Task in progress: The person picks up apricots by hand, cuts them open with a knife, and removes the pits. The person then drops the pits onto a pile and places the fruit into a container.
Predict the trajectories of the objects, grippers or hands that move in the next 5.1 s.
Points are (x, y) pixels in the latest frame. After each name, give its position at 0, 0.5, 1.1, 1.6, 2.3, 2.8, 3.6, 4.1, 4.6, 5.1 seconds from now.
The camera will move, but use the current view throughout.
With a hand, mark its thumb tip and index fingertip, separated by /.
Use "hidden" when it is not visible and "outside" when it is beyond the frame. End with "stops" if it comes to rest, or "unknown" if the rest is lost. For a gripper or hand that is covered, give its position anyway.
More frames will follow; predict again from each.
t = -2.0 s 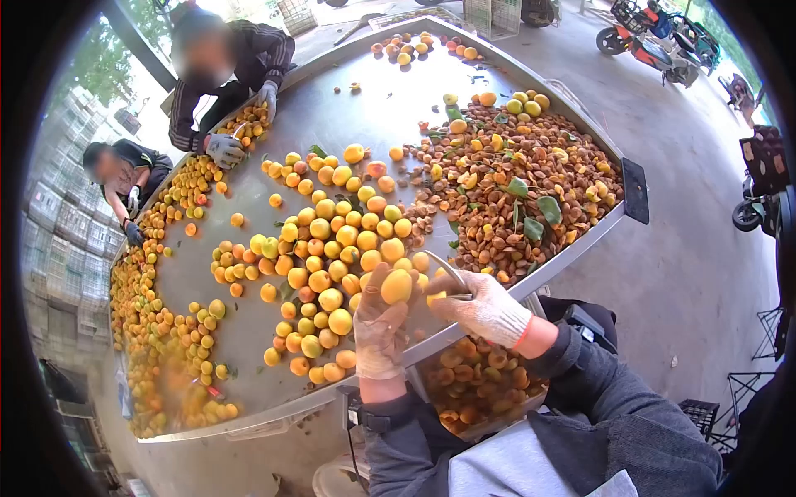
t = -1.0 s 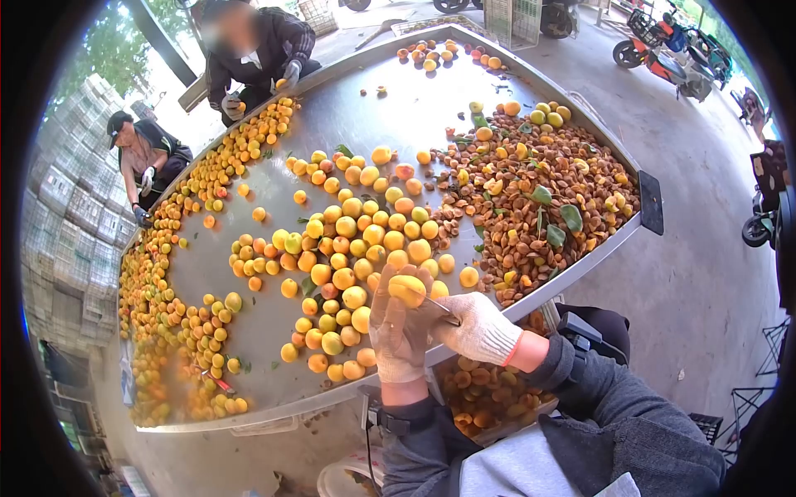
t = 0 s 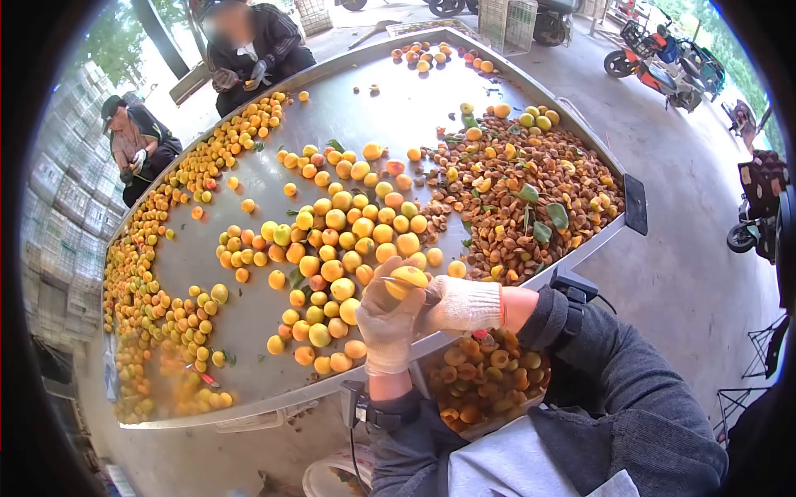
curved knife with red-tipped handle: (420, 290) (437, 249) (507, 210) (493, 192) (447, 263) (444, 262) (426, 303) (431, 300) (440, 298) (470, 304)
yellow-orange apricot: (405, 282) (418, 284) (415, 278) (424, 282) (467, 323) hidden hidden hidden hidden hidden
yellow-orange apricot: (456, 268) (456, 268) (456, 268) (457, 268) (459, 268) (422, 275) (394, 284) (406, 284) (424, 285) (411, 280)
left hand: (422, 289)/(401, 260) (433, 295)/(413, 262) (396, 271)/(411, 258) (411, 270)/(422, 258) (478, 328)/(480, 310) (400, 278)/(417, 270) (364, 279)/(401, 271) (416, 282)/(405, 262) (442, 293)/(423, 264) (425, 285)/(403, 260)
right hand: (421, 324)/(411, 324) (417, 280)/(412, 268) (476, 229)/(466, 224) (451, 202)/(446, 189) (461, 275)/(458, 262) (432, 287)/(416, 265) (426, 317)/(413, 306) (426, 308)/(414, 297) (434, 313)/(430, 312) (462, 317)/(456, 312)

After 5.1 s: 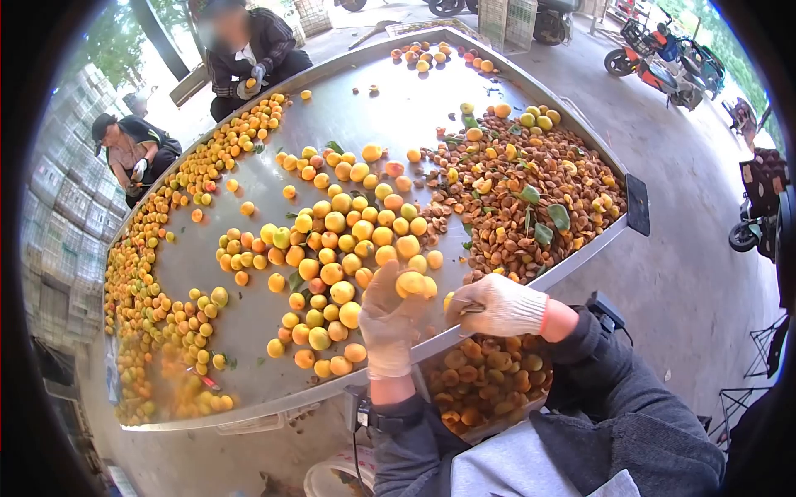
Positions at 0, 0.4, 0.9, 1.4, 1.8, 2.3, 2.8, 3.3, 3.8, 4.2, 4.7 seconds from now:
curved knife with red-tipped handle: (470, 308) (448, 263) (482, 314) (499, 198) (459, 190) (451, 212) (444, 229) (447, 261) (450, 289) (449, 291) (447, 295)
yellow-orange apricot: (409, 285) (403, 282) (395, 279) (415, 281) (409, 288) (384, 279) (396, 286) (408, 281) hidden hidden hidden
yellow apricot: (450, 302) (450, 302) (450, 302) (450, 302) (450, 302) (450, 302) (450, 302) (451, 301) (451, 300) (421, 274) (384, 289)
left hand: (424, 289)/(402, 264) (441, 301)/(423, 273) (379, 283)/(385, 265) (403, 281)/(407, 266) (398, 279)/(402, 271) (388, 278)/(377, 267) (403, 283)/(389, 270) (413, 282)/(402, 267) (402, 290)/(404, 281) (438, 286)/(412, 256) (375, 296)/(368, 265)
right hand: (462, 321)/(456, 316) (432, 294)/(425, 277) (478, 322)/(470, 309) (440, 219)/(433, 201) (418, 211)/(411, 199) (414, 253)/(399, 244) (442, 248)/(444, 236) (418, 281)/(425, 275) (457, 310)/(463, 292) (421, 286)/(429, 266) (431, 308)/(423, 300)

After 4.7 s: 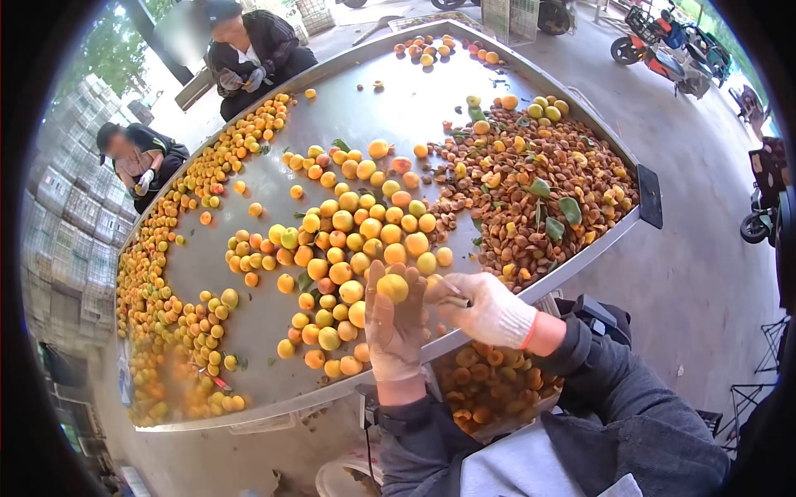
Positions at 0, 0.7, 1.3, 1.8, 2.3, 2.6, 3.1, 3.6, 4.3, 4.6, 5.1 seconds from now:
curved knife with red-tipped handle: (455, 294) (431, 296) (426, 298) (442, 307) (436, 303) (460, 285) (454, 244) (527, 207) (469, 191) (436, 217) (416, 278)
yellow apricot: (392, 288) (406, 295) (408, 295) (421, 294) (422, 300) (436, 294) (406, 292) (409, 292) (410, 290) (414, 294) (416, 301)
left hand: (381, 297)/(375, 265) (429, 302)/(376, 259) (431, 299)/(401, 269) (442, 302)/(417, 270) (442, 307)/(421, 275) (450, 299)/(418, 264) (398, 289)/(395, 267) (388, 283)/(405, 270) (400, 283)/(409, 274) (396, 284)/(408, 274) (390, 284)/(400, 275)
right hand: (439, 308)/(431, 300) (424, 324)/(414, 313) (419, 326)/(413, 322) (434, 316)/(430, 306) (445, 339)/(434, 346) (441, 304)/(440, 275) (429, 285)/(422, 275) (472, 240)/(459, 226) (418, 229)/(414, 216) (395, 243)/(384, 241) (389, 271)/(374, 272)

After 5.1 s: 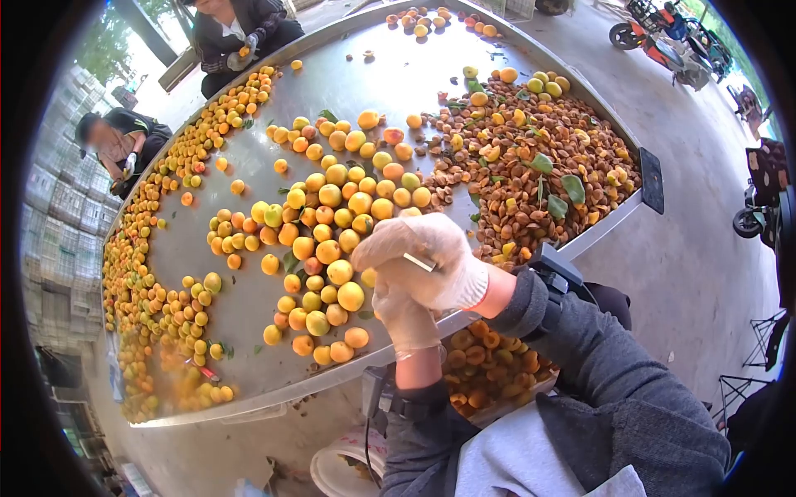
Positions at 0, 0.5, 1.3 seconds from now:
curved knife with red-tipped handle: (418, 261) (465, 175) (454, 179)
left hand: (383, 265)/(394, 254) (387, 265)/(408, 260) (385, 268)/(415, 278)
right hand: (386, 252)/(369, 253) (427, 185)/(425, 172) (416, 198)/(412, 180)

